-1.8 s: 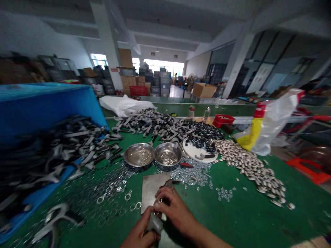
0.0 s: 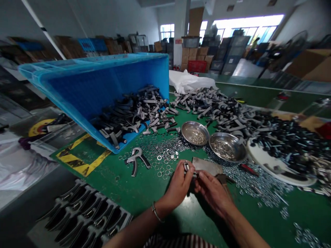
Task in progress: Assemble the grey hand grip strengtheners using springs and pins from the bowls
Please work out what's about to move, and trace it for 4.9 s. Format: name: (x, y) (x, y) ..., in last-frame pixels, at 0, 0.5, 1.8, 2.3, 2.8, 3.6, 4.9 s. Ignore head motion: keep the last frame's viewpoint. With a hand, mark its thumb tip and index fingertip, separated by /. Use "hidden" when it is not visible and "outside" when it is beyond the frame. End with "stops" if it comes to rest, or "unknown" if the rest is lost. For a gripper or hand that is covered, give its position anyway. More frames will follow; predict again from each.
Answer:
grey hand grip strengthener with spring: (191, 176) (201, 186) (215, 173) (205, 182) (204, 192) (199, 194) (209, 186)
wooden-handled claw hammer: (222, 180) (222, 180) (222, 180) (222, 180) (222, 180) (222, 180) (229, 193)
left hand: (190, 168)/(193, 169) (201, 173)/(202, 176) unknown
right hand: (201, 174)/(196, 174) (205, 188)/(204, 183) (230, 188)/(232, 179) (208, 198)/(209, 187) (216, 192)/(208, 200) (205, 197)/(202, 212) (219, 201)/(214, 207)

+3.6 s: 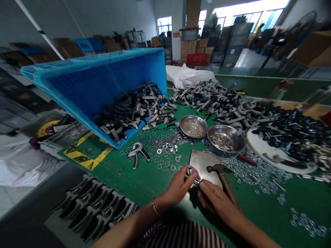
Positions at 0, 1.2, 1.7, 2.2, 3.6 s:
grey hand grip strengthener with spring: (194, 181) (205, 175) (208, 167) (208, 167) (205, 166)
wooden-handled claw hammer: (226, 183) (225, 181) (236, 191) (242, 200) (229, 171)
left hand: (196, 174)/(196, 176) (208, 169)/(207, 169) (224, 148)/(223, 147) (224, 144)/(223, 144) (209, 178)/(206, 150)
right hand: (200, 184)/(198, 197) (214, 187)/(210, 193) (243, 198)/(236, 196) (253, 209)/(248, 210) (236, 177)/(235, 184)

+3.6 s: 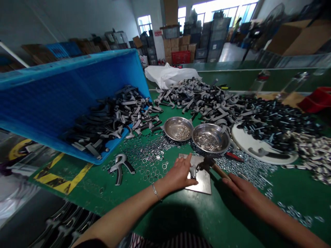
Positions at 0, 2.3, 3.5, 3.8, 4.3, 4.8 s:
grey hand grip strengthener with spring: (193, 172) (200, 182) (197, 199) (196, 200) (193, 204) (204, 208)
grey hooked grip handle: hidden (194, 103) (181, 201) (182, 204) (182, 206) hidden
wooden-handled claw hammer: (220, 172) (239, 187) stops
left hand: (198, 185)/(193, 154) (193, 108)/(191, 104) (186, 180)/(188, 184) (190, 184)/(193, 188) (185, 198)/(186, 189) (196, 213)/(195, 200)
right hand: (225, 181)/(225, 187) (201, 169)/(194, 177) (196, 189)/(198, 192) (197, 190)/(199, 193) (193, 204)/(192, 207) (197, 211)/(191, 208)

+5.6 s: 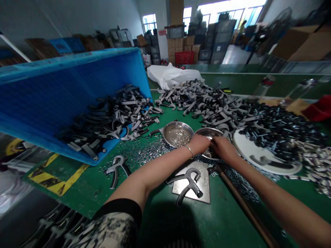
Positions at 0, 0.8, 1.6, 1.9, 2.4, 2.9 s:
wooden-handled claw hammer: (236, 194) hidden (227, 185) (218, 190) (233, 210) (224, 230)
red-handled screwdriver: (235, 165) (235, 165) (235, 165) (235, 165) (235, 165) (242, 161)
right hand: (212, 143)/(212, 142) (203, 173)/(203, 176) (227, 188)/(226, 183) (221, 192)/(220, 190) (235, 195)/(233, 197) (246, 169)/(251, 171)

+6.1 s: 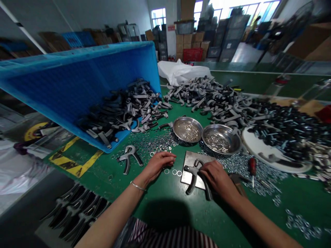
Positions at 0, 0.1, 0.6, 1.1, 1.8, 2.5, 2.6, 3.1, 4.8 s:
wooden-handled claw hammer: (239, 187) (239, 187) (239, 187) (239, 187) (247, 201) (234, 182) (236, 180) (234, 179) (232, 186)
left hand: (174, 158)/(175, 156) (173, 161)/(174, 159) (198, 170)/(196, 171) (197, 179)/(201, 171) (189, 172)/(198, 167) (192, 136)/(192, 135) (193, 136)/(192, 135) (189, 131)/(189, 133) (199, 162)/(197, 164)
right hand: (203, 173)/(201, 173) (201, 172)/(200, 173) (207, 179)/(199, 172) (221, 186)/(210, 175) (248, 213)/(243, 211) (234, 194)/(228, 203) (230, 193)/(226, 201) (226, 192)/(224, 197) (226, 193)/(223, 201)

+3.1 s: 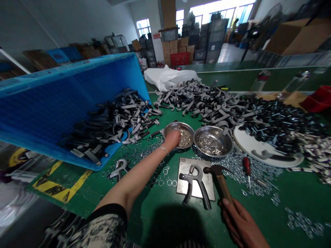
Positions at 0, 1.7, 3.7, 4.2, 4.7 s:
grey hand grip strengthener with spring: (195, 182) (195, 182) (124, 174) stops
wooden-handled claw hammer: (224, 189) (225, 192) (226, 204) stops
grey and black grip handle: (156, 133) (156, 133) (155, 134) (151, 127) (173, 156)
left hand: (180, 137)/(181, 139) (193, 168)/(191, 171) (150, 139)/(152, 136) (153, 130)/(151, 130) (168, 156)/(173, 154)
right hand: (222, 199)/(221, 204) (222, 200)/(221, 208) (225, 209)/(230, 219) unknown

